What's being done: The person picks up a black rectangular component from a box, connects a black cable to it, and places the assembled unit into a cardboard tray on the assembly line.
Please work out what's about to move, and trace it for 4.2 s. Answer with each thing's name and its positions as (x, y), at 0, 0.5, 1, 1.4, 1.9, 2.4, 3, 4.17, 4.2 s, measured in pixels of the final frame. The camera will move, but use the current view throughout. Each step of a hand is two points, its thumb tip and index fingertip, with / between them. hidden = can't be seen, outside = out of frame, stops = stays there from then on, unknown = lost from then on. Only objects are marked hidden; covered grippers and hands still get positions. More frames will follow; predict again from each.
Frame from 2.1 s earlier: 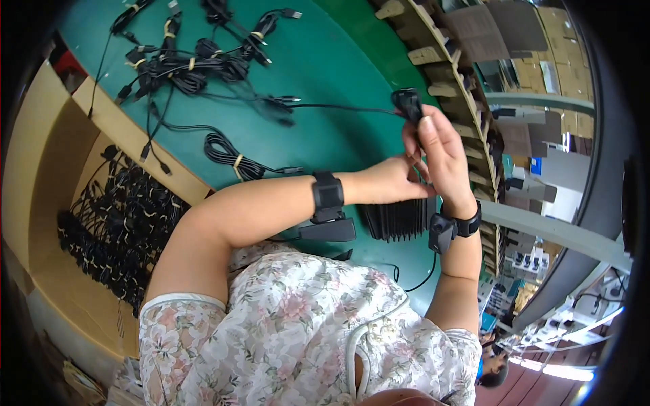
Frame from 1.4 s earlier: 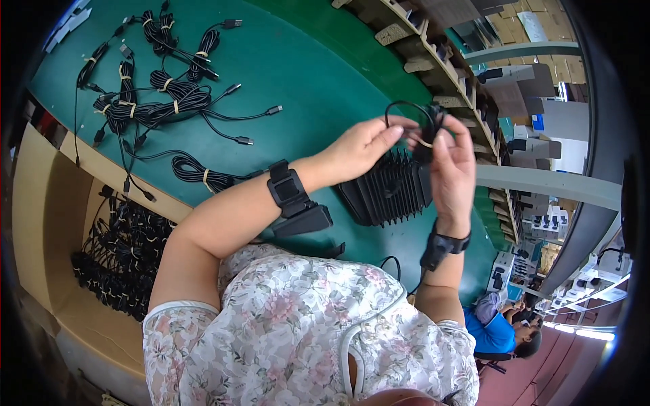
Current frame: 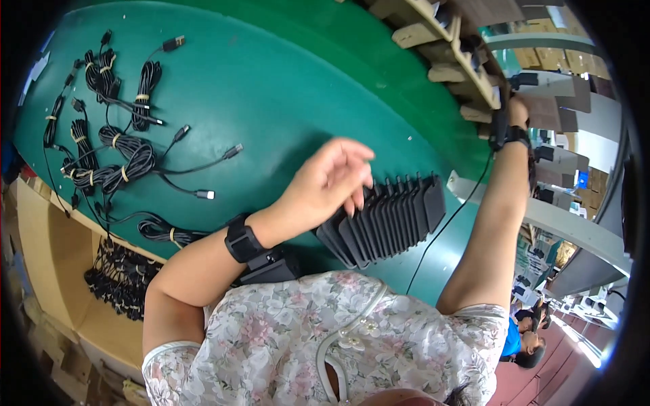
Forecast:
coiled black cable: (126, 174) (126, 174) (126, 174) (126, 174) (126, 174) (126, 174) (126, 174) (380, 193) (394, 185)
black rectangular plate: (434, 203) (434, 203) (431, 208) (403, 179) (484, 118) (502, 90) hidden hidden hidden
left hand: (366, 172)/(370, 160) (351, 153)/(352, 139) (365, 164)/(367, 152) (389, 206)/(393, 201) (379, 195)/(374, 191) (375, 201)/(369, 198) (387, 197)/(382, 190) (384, 191)/(390, 169) (385, 195)/(391, 173)
right hand: (510, 98)/(514, 99) (503, 99)/(505, 104) (429, 172)/(438, 171) (435, 220)/(441, 200) (499, 116)/(503, 111) (513, 91)/(515, 97) (281, 69)/(266, 48) (398, 187)/(402, 158) (400, 187)/(403, 159)

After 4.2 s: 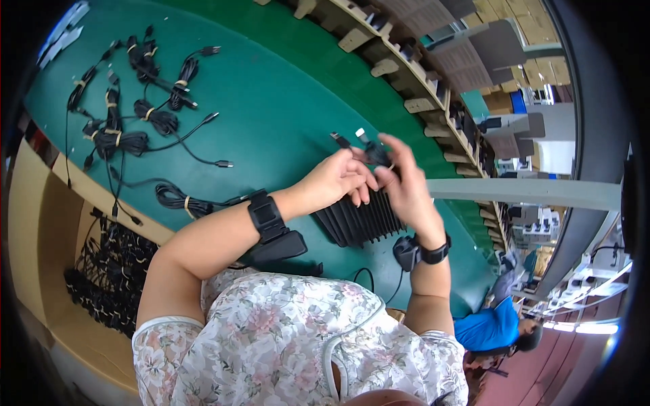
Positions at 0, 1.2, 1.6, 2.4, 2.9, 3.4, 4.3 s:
black rectangular plate: (400, 200) (400, 200) (400, 200) (392, 216) (482, 110) (464, 97) hidden
left hand: (368, 177)/(371, 162) (350, 170)/(355, 152) (350, 166)/(355, 152) (350, 162)/(357, 151) (350, 190)/(360, 181) (352, 192)/(360, 185) (356, 188)/(361, 185)
right hand: (379, 170)/(380, 148) (462, 103)/(465, 107) (453, 121)/(460, 115) (390, 215)/(400, 208) (492, 113)/(489, 119) (474, 95)/(479, 102) (201, 197)/(197, 178)

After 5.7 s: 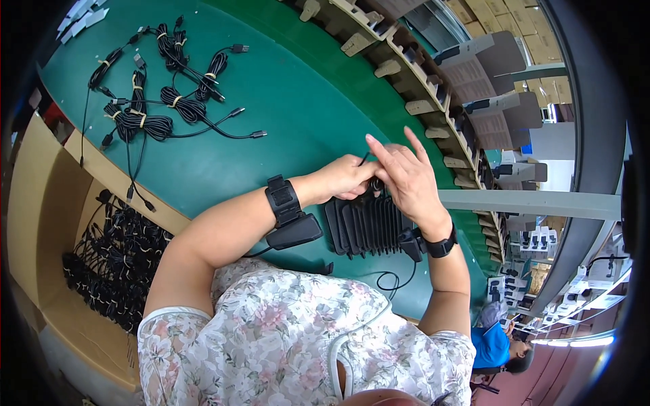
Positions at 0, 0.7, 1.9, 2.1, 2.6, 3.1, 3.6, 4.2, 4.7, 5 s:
coiled black cable: (376, 185) (474, 123) hidden hidden hidden hidden hidden hidden hidden hidden
black rectangular plate: (405, 220) (405, 220) (405, 220) (405, 220) (401, 220) (405, 154) (371, 154) (463, 113) (459, 117) hidden
left hand: (381, 161)/(377, 180) (362, 150)/(355, 147) (353, 168)/(348, 169) (355, 166)/(349, 168) (361, 180)/(357, 175) (376, 170)/(373, 165) (359, 134)/(353, 139) (353, 175)/(355, 155) unknown
right hand: (373, 178)/(371, 143) (481, 122)/(486, 117) (452, 114)/(455, 114) (459, 114)/(467, 116) (400, 192)/(407, 190) (416, 172)/(423, 174) (409, 162)/(416, 151) (481, 116)/(486, 116) (465, 128)/(469, 130) (446, 101)/(453, 95)

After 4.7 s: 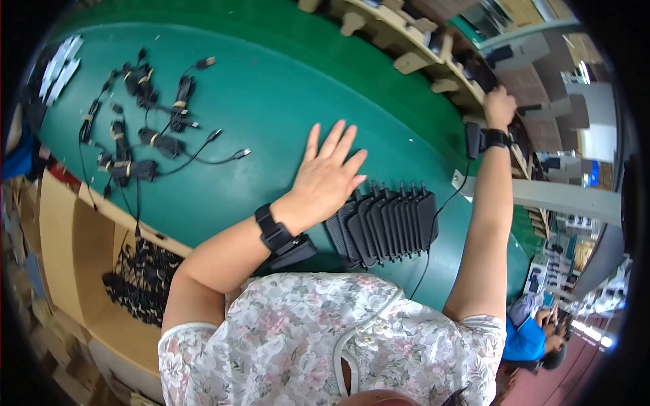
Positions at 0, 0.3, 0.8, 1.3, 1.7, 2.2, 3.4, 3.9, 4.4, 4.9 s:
coiled black cable: (144, 77) (144, 77) (144, 77) (144, 77) (179, 98) (286, 52) (500, 75) (477, 64) hidden hidden
coiled black cable: (160, 142) (160, 142) (168, 144) (250, 156) stops
right hand: (493, 89)/(498, 91) (462, 61)/(470, 53) (169, 156)/(146, 137) (197, 128)/(182, 104) (189, 102)/(191, 83) (293, 75)/(287, 40) (500, 73)/(506, 67) (472, 60)/(478, 67) (470, 66)/(475, 68) (480, 77)/(482, 74)

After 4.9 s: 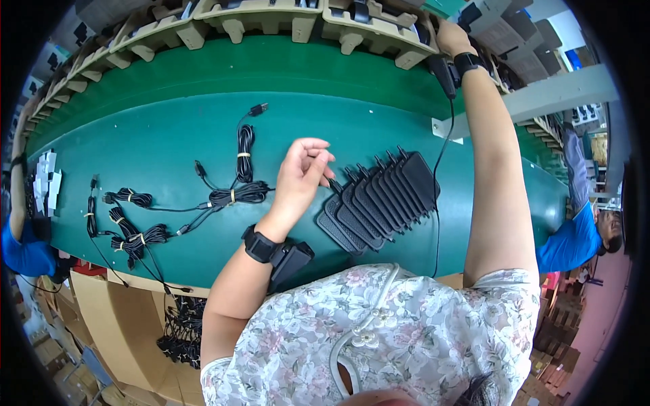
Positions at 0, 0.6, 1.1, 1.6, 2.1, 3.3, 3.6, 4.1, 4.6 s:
coiled black cable: (245, 154) (245, 154) (245, 154) (245, 154) (248, 169) (342, 175) (382, 104) (426, 14) hidden
black rectangular plate: (420, 181) (416, 190) (445, 23) (426, 16) hidden hidden hidden hidden hidden
left hand: (325, 154)/(325, 146) (333, 157)/(331, 148) (333, 162)/(332, 154) (334, 163)/(331, 155) (343, 162)/(339, 149) (334, 147)/(349, 161) (329, 142)/(342, 146) (336, 158)/(345, 158) (335, 159)/(344, 159)
right hand: (437, 25)/(438, 22) (412, 193)/(430, 168) (459, 19)/(464, 23) (429, 18)/(444, 15) (256, 171)/(237, 160) (334, 191)/(305, 156) (376, 118)/(370, 89) (420, 10)/(427, 6) (413, 5)/(422, 6)

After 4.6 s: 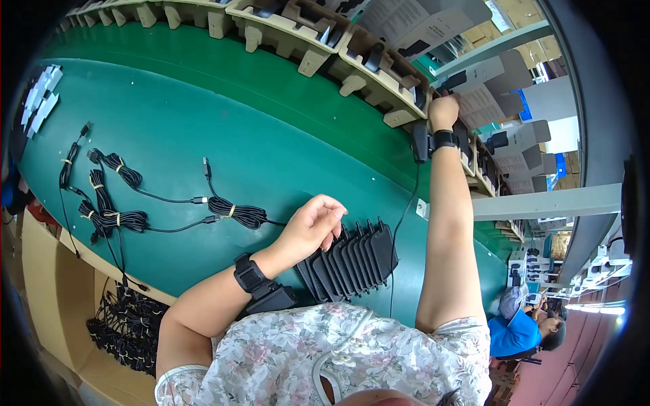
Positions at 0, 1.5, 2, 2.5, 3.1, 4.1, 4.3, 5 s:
coiled black cable: (235, 212) (235, 212) (235, 212) (235, 212) (235, 212) (229, 206) (252, 178) (384, 155)
black rectangular plate: (385, 252) (387, 251) (360, 208) (352, 191) (433, 92) hidden hidden hidden
left hand: (339, 212)/(344, 213) (341, 215)/(342, 217) (351, 219)/(357, 227) (340, 213)/(343, 206) (333, 229)/(332, 212) (338, 232)/(344, 213) (338, 223)/(343, 200) (355, 230)/(353, 225)
right hand: (437, 91)/(443, 93) (373, 217)/(378, 212) (403, 214)/(401, 209) (371, 188)/(377, 178) (439, 95)/(443, 101) (241, 215)/(233, 194) (264, 176)/(259, 172) (403, 171)/(380, 160)

